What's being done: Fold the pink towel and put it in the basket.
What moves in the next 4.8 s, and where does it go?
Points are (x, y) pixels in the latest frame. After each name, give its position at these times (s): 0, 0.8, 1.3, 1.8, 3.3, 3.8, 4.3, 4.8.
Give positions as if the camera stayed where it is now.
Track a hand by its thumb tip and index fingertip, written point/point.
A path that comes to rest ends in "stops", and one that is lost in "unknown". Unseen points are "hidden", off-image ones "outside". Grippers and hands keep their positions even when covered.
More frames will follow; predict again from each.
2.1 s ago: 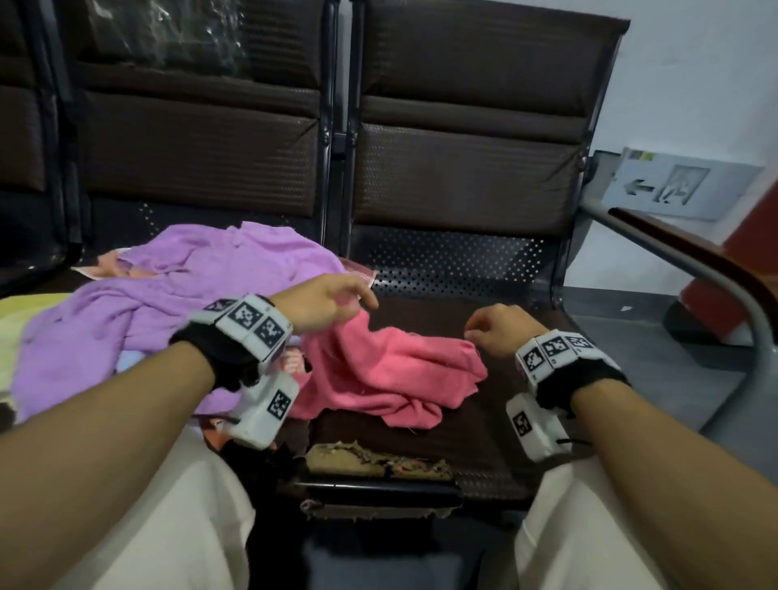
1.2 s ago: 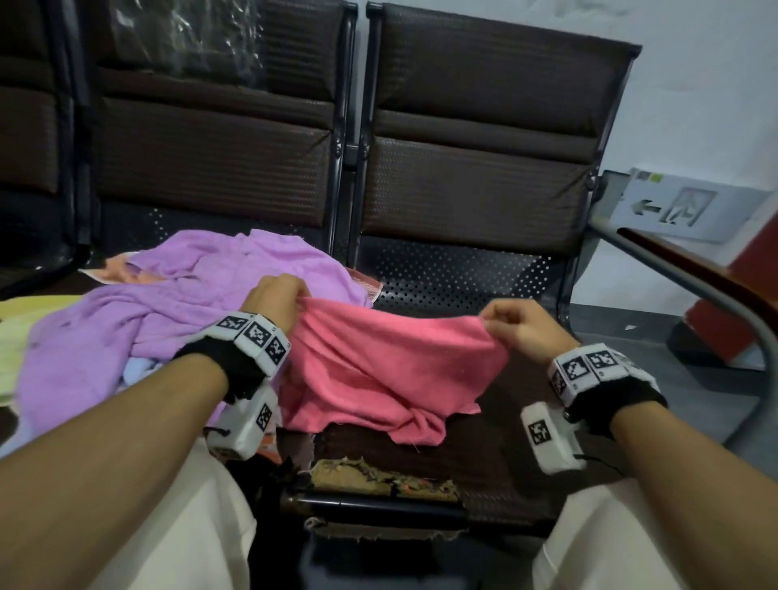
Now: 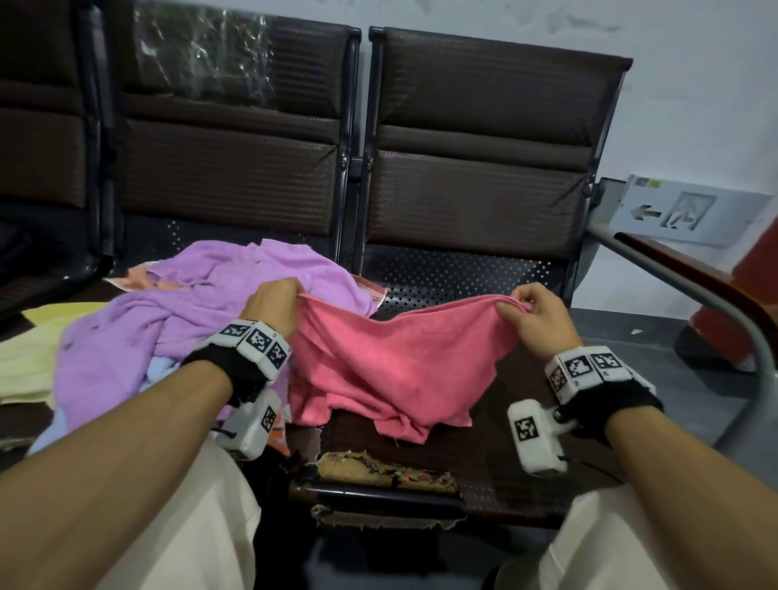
pink towel: (399, 365) (458, 293) (425, 359) (407, 391) (403, 387) (396, 384) (419, 358) (425, 333)
left hand: (297, 299)/(301, 299) (292, 138)/(304, 128) (330, 232)/(339, 247) (358, 282)/(374, 282) (360, 272)/(376, 274) (366, 279)/(377, 259) (363, 246)/(368, 245) (356, 153)/(371, 160)
right hand: (496, 304)/(506, 305) (659, 132)/(651, 145) (531, 274)/(529, 273) (444, 321)/(428, 305) (421, 327)/(451, 339) (439, 331)/(449, 324) (497, 263)/(473, 262) (485, 177)/(497, 174)

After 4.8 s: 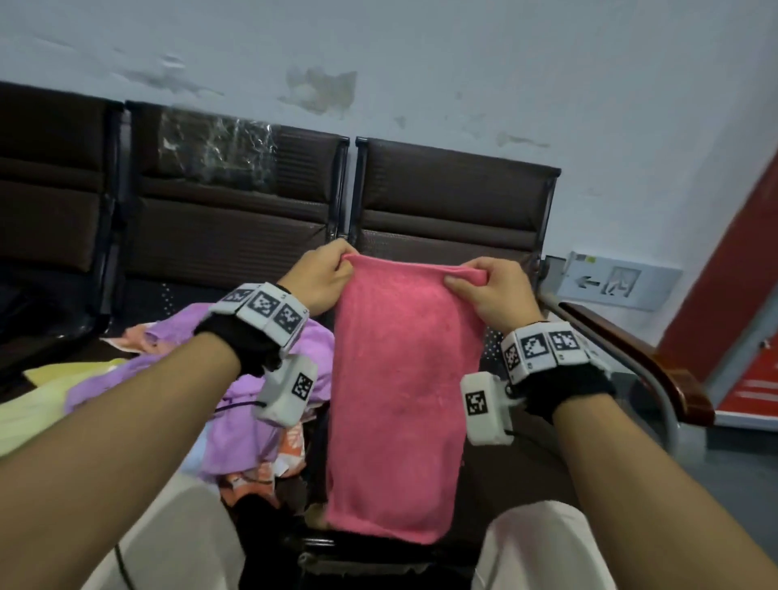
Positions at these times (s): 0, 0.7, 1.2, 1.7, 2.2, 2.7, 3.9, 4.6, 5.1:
pink towel: (399, 395) (416, 460) (406, 442) (401, 449) (417, 453) (414, 450) (494, 422) outside outside
left hand: (348, 259)/(359, 261) (367, 400)/(385, 392) (363, 385)/(368, 381) (358, 424)/(363, 399) (381, 471)/(383, 458) (369, 436)/(376, 428) (473, 438)/(473, 421) outside outside
right hand: (442, 278)/(451, 276) (441, 438)/(449, 430) (432, 402)/(439, 401) (420, 488)/(424, 466) (456, 469)/(444, 462) (447, 461)/(449, 449) (532, 388)/(529, 355) outside outside

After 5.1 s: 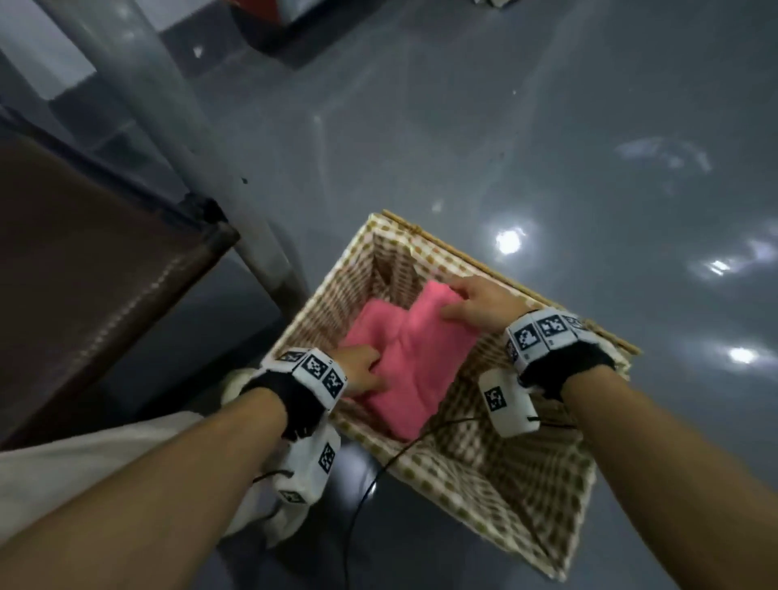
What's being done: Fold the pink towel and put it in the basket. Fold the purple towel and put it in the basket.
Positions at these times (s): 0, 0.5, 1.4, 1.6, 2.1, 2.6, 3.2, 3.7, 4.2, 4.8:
pink towel: (425, 359) (399, 389) hidden hidden hidden hidden hidden hidden hidden hidden
left hand: (390, 384)/(374, 376) (325, 337)/(333, 336) unknown
right hand: (436, 310)/(436, 306) (388, 307)/(387, 306) unknown

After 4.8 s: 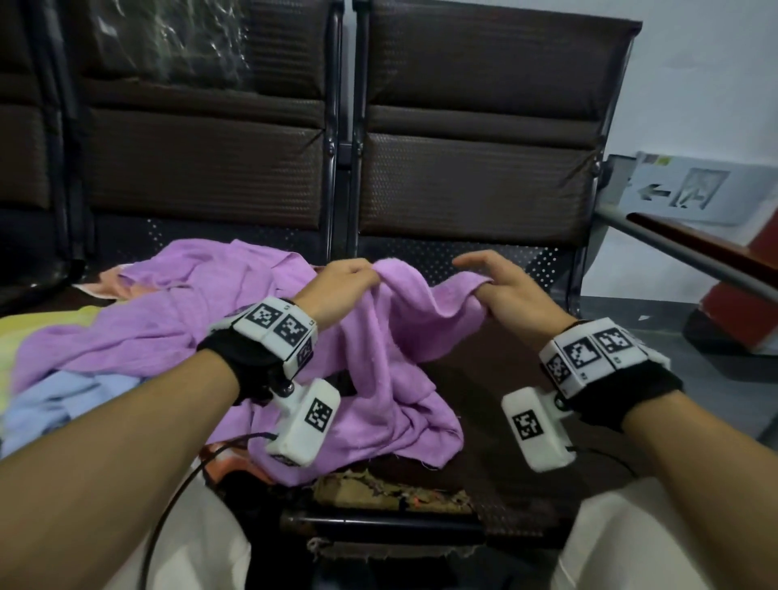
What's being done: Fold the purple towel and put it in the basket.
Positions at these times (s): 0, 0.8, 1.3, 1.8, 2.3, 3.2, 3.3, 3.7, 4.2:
purple towel: (389, 365) (412, 359) (412, 369) (418, 375) (414, 383) (383, 363) (382, 363) (386, 367) (405, 349)
left hand: (373, 275)/(377, 291) (376, 307)/(358, 320) (383, 238)/(380, 265) (387, 272)/(391, 271) (409, 302)/(413, 302) (305, 241)/(320, 252) (287, 239)/(298, 250) (283, 253)/(280, 261) (267, 245)/(273, 252)
right hand: (469, 289)/(450, 266) (465, 269)/(457, 280) (463, 273)/(453, 266) (453, 312)/(435, 318) (403, 308)/(418, 311) (450, 367)/(492, 364) (468, 356)/(509, 359) (516, 366)/(518, 361) (525, 280)/(529, 286)

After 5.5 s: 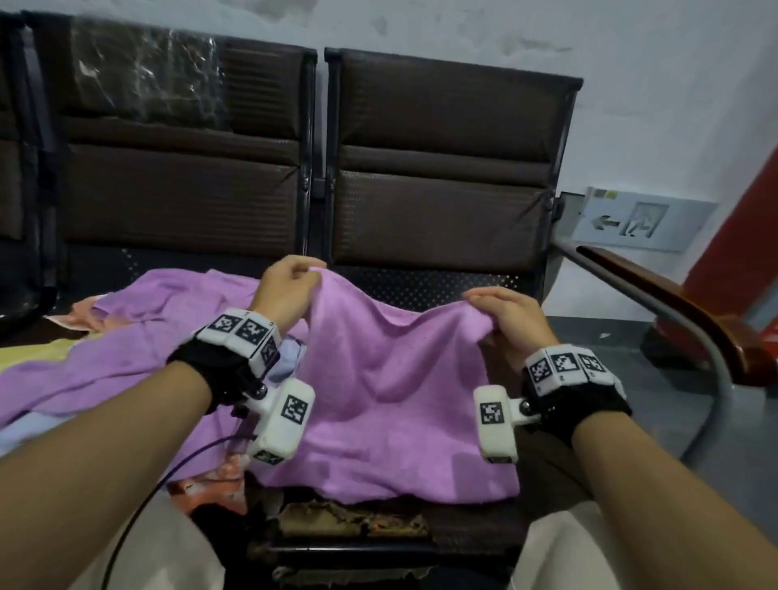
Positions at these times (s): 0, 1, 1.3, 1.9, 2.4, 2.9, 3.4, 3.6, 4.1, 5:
purple towel: (395, 395) (363, 429) (363, 433) (349, 428) (346, 427) (372, 373) (398, 258) (394, 371) (393, 464) (388, 431)
left hand: (315, 273)/(329, 267) (355, 327)/(361, 327) (365, 343)/(365, 334) (308, 324)/(319, 317) (306, 318)/(321, 290) (296, 231)/(307, 223) (322, 153)/(337, 142) (329, 285)/(346, 272) (338, 391)/(344, 379) (374, 476)/(370, 438)
right hand: (469, 303)/(464, 300) (364, 336)/(377, 343) (361, 337)/(376, 346) (418, 346)/(411, 340) (433, 344)/(440, 335) (473, 208)/(465, 228) (490, 185)/(483, 170) (466, 337)/(457, 321) (458, 406)/(456, 415) (438, 448)/(430, 442)

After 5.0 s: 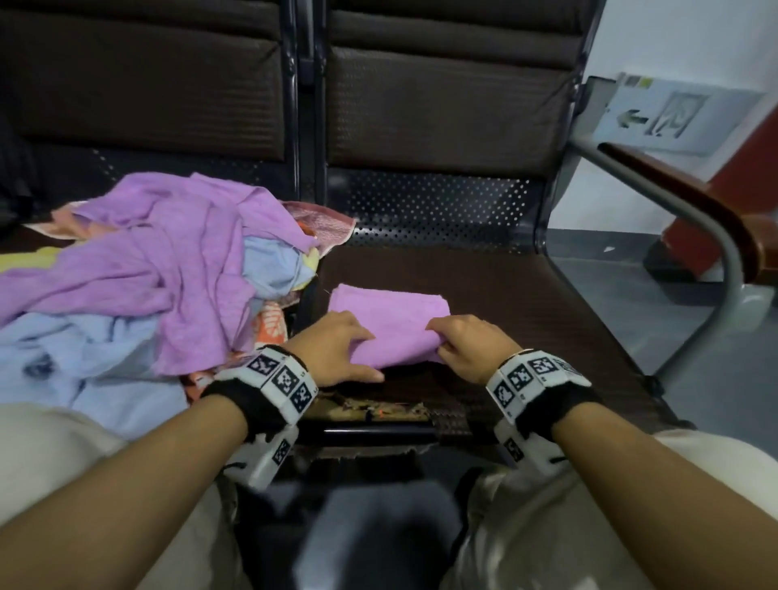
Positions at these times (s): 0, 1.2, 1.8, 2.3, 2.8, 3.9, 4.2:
purple towel: (391, 325) (394, 311) (626, 233) outside outside outside hidden
left hand: (377, 371)/(373, 339) (377, 315)/(365, 292) (485, 268)/(476, 249) (775, 425)/(732, 393) outside (597, 245)/(588, 253) (310, 235)/(317, 239)
right hand: (440, 347)/(431, 342) (410, 282)/(420, 304) (567, 172)/(570, 166) outside outside (642, 311)/(627, 305) (409, 216)/(405, 222)

